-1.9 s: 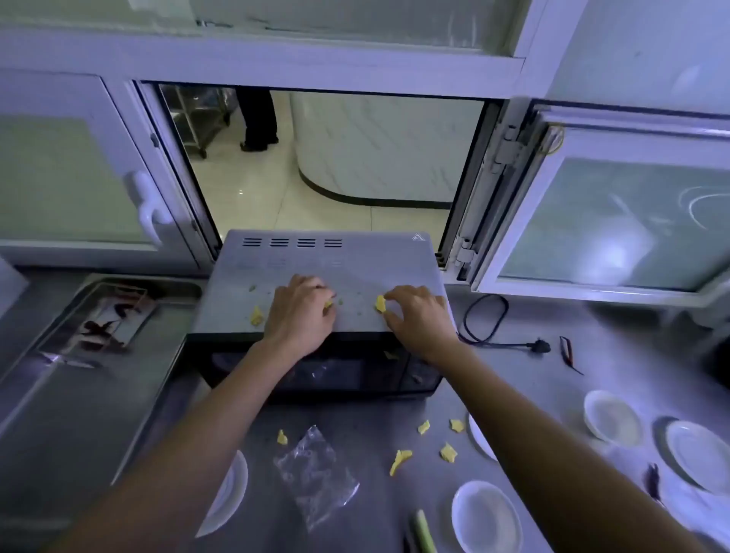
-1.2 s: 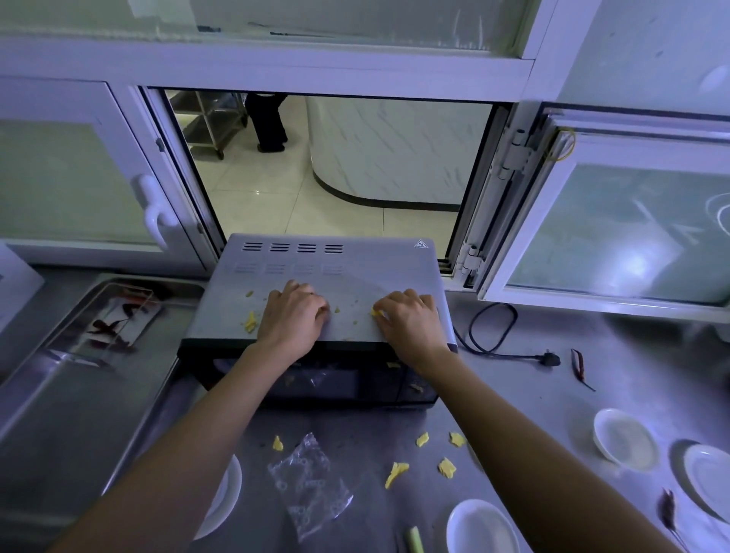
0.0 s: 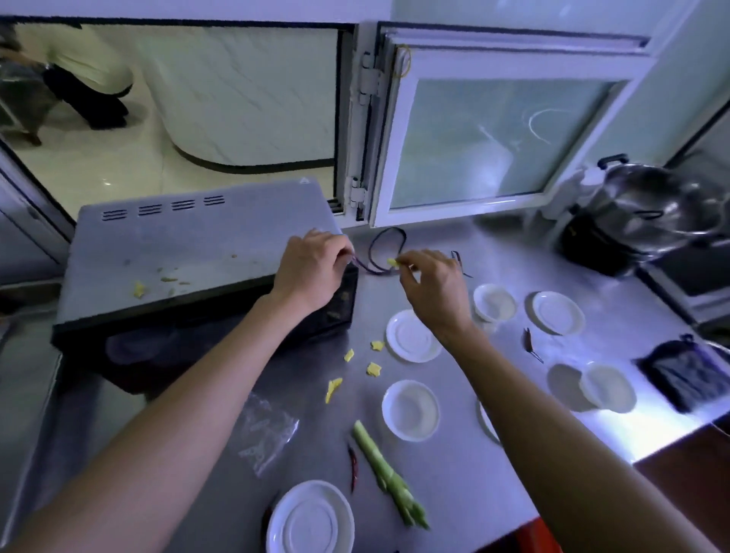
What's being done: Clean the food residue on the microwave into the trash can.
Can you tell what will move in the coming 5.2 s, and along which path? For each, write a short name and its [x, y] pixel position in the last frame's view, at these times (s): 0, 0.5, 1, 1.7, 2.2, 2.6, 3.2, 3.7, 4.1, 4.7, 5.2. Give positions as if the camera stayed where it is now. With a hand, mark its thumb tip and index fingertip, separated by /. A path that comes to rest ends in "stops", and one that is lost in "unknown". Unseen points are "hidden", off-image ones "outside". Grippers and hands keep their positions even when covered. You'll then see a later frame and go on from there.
small yellow food scrap: [394, 263] [666, 437] outside outside outside outside outside [606, 551] [601, 550] hidden hidden
left hand: [344, 257]/[345, 259] [601, 405]/[600, 407] outside [717, 551]/outside [677, 549]/[678, 552] [650, 547]/[652, 548] [629, 540]/[628, 543] [604, 535]/[604, 538] [597, 543]/[599, 542] [606, 544]/[600, 540] outside/[661, 543]
right hand: [408, 269]/[401, 267] [676, 451]/[668, 443] outside outside outside outside outside outside/[607, 552] outside outside outside

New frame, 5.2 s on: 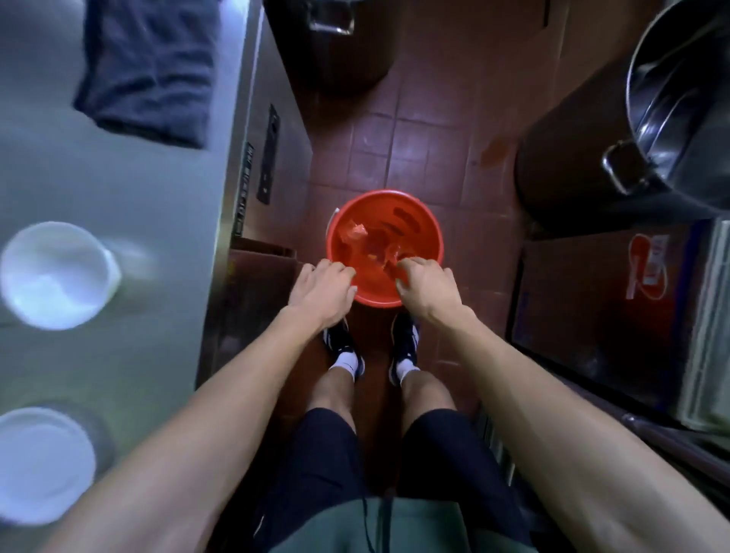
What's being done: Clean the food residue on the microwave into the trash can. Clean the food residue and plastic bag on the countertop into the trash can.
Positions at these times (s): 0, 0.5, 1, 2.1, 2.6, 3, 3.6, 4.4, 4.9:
left hand: [355, 286]/[351, 276] [344, 301]/[326, 274] [87, 515]/[70, 468] outside outside outside outside outside outside
right hand: [401, 278]/[400, 270] [414, 276]/[405, 253] [170, 423]/[135, 377] outside outside outside outside outside outside

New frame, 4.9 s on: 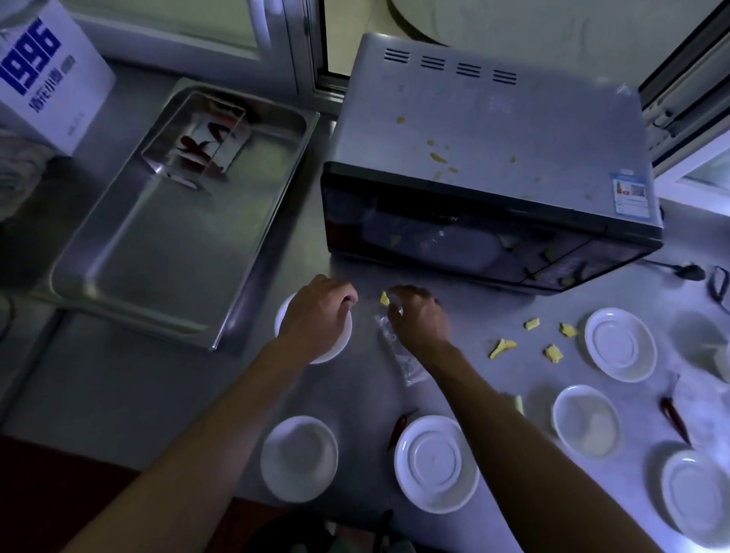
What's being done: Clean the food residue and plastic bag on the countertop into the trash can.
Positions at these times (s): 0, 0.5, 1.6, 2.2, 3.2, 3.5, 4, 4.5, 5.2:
small yellow food scrap: [384, 299] [381, 300] hidden hidden outside outside outside outside hidden
left hand: [342, 300]/[349, 305] [347, 303]/[350, 307] [493, 390]/[496, 392] outside outside outside outside outside outside
right hand: [396, 305]/[387, 297] [382, 303]/[379, 294] [544, 430]/[542, 426] outside outside outside outside outside outside

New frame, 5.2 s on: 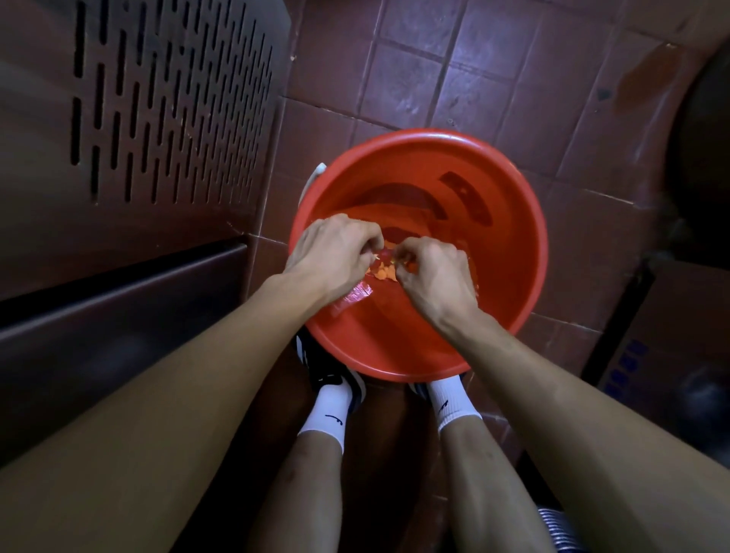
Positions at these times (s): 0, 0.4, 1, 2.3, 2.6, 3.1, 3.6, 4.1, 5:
left hand: [371, 252]/[380, 242] [378, 262]/[383, 253] [356, 388]/[358, 349] unknown
right hand: [404, 263]/[395, 253] [403, 273]/[397, 255] [477, 386]/[455, 345] unknown

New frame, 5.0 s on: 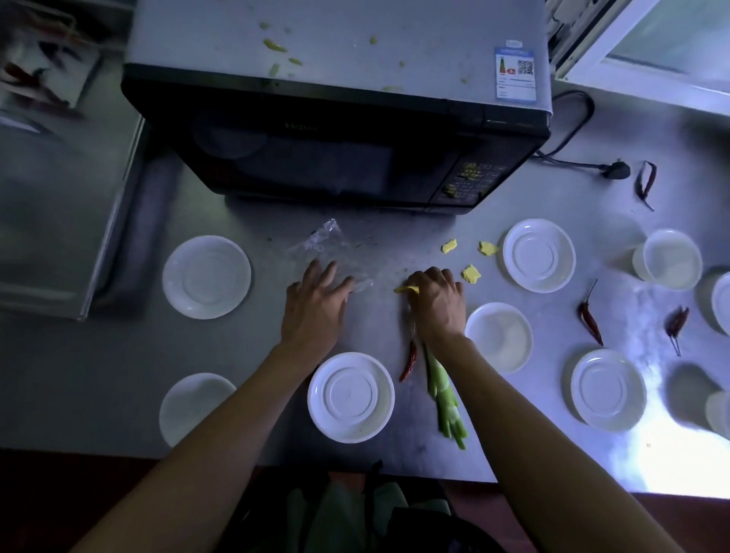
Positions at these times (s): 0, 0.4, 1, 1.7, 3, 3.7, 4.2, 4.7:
long yellow food strip: [407, 288] [404, 286] [475, 320] outside outside outside [614, 548] [598, 522]
clear plastic bag: [331, 253] [331, 254] [411, 260] [664, 504] [688, 550] [633, 532] [612, 508] [587, 487]
left hand: [337, 296]/[347, 281] [333, 285]/[343, 275] [407, 297]/[424, 284] [666, 537]/[676, 528] outside [651, 549]/[655, 550] [629, 525]/[632, 526] [603, 499]/[604, 499]
right hand: [413, 293]/[409, 286] [417, 291]/[417, 295] [483, 335]/[480, 334] outside outside outside outside [601, 532]/[599, 528]

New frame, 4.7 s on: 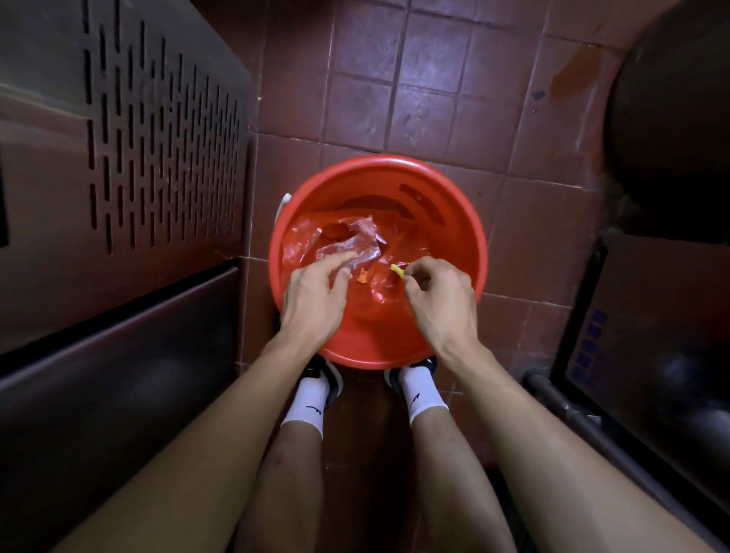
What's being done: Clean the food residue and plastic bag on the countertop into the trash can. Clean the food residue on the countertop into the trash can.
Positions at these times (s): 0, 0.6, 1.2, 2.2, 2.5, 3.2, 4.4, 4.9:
long yellow food strip: [398, 270] [380, 270] [357, 269] hidden hidden hidden hidden hidden
clear plastic bag: [352, 243] [353, 265] [353, 265] [353, 265] [353, 265] [353, 265] hidden hidden
left hand: [344, 266]/[354, 249] [332, 308]/[348, 293] [327, 308]/[340, 286] [301, 361]/[316, 327] [219, 467]/[242, 385] unknown
right hand: [413, 276]/[406, 274] [394, 275]/[389, 274] [371, 275]/[365, 271] [372, 345]/[374, 322] [395, 473]/[392, 421] unknown

